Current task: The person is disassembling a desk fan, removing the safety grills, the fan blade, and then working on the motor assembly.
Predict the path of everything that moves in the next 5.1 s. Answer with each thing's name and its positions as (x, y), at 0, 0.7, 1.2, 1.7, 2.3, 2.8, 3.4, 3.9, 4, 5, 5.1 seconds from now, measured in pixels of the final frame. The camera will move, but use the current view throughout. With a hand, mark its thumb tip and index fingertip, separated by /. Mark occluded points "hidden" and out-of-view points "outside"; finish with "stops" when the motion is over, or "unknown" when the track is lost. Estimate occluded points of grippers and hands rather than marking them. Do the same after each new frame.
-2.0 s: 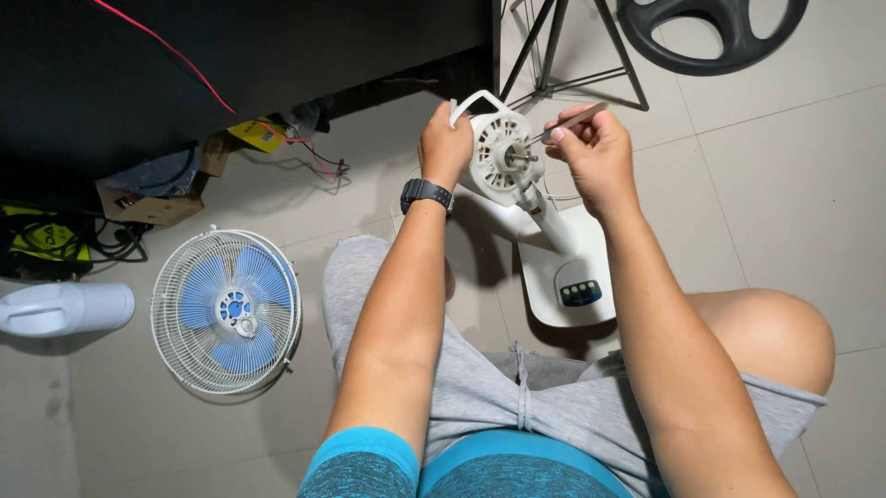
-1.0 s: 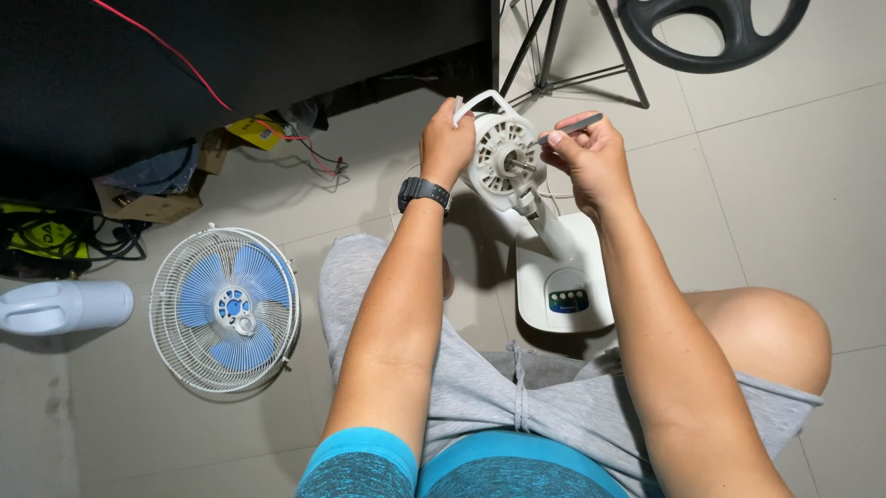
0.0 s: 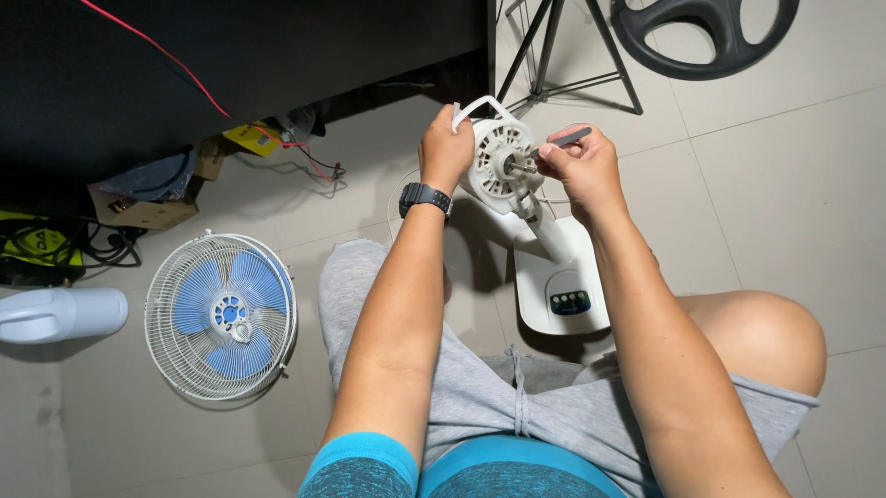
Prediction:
white desk fan body with motor and base: (534, 216) (529, 213) (548, 211) (556, 215) (562, 208) (562, 211) (555, 207) (548, 205) (547, 204) (536, 213) (536, 213)
dark metal tweezers: (556, 144) (619, 111) (581, 147) (562, 151) (574, 138) (601, 146) (636, 157) (628, 152) (625, 143) (564, 139) (562, 137)
left hand: (465, 122)/(469, 116) (453, 120)/(456, 114) (468, 122)/(460, 109) (486, 126)/(477, 114) (489, 124)/(481, 114) (488, 125)/(480, 113) (467, 126)/(458, 113) (457, 123)/(451, 114) (457, 123)/(452, 115) (462, 124)/(463, 114) (465, 125)/(468, 116)
right hand: (544, 144)/(555, 138) (608, 107)/(617, 104) (559, 142)/(559, 125) (538, 152)/(544, 145) (555, 137)/(559, 144) (562, 131)/(559, 137) (635, 107)/(635, 125) (606, 143)/(630, 113) (596, 135)/(602, 130) (580, 111)/(557, 116) (558, 130)/(553, 129)

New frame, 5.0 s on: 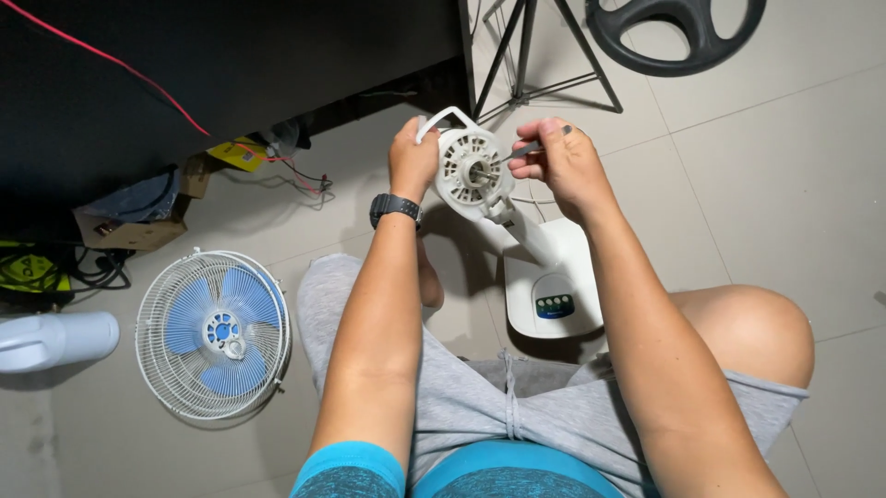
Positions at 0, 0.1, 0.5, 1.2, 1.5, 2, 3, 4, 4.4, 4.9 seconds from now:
dark metal tweezers: (532, 147) (530, 145) (518, 164) (518, 168) (524, 164) (536, 154) (536, 158) (548, 144) (598, 127) (552, 146)
left hand: (435, 134)/(436, 124) (438, 135)/(441, 126) (450, 127)/(441, 114) (450, 126)/(440, 112) (449, 126)/(439, 112) (444, 127)/(439, 112) (425, 127)/(418, 115) (445, 131)/(436, 118) (439, 133)/(432, 121) (435, 127)/(428, 116)
right hand: (545, 119)/(524, 124) (525, 139)/(521, 138) (505, 177)/(501, 163) (507, 171)/(503, 168) (512, 171)/(511, 169) (525, 166)/(526, 158) (521, 163)/(520, 156) (523, 142)/(524, 142) (582, 116)/(573, 143) (559, 134)/(543, 135)

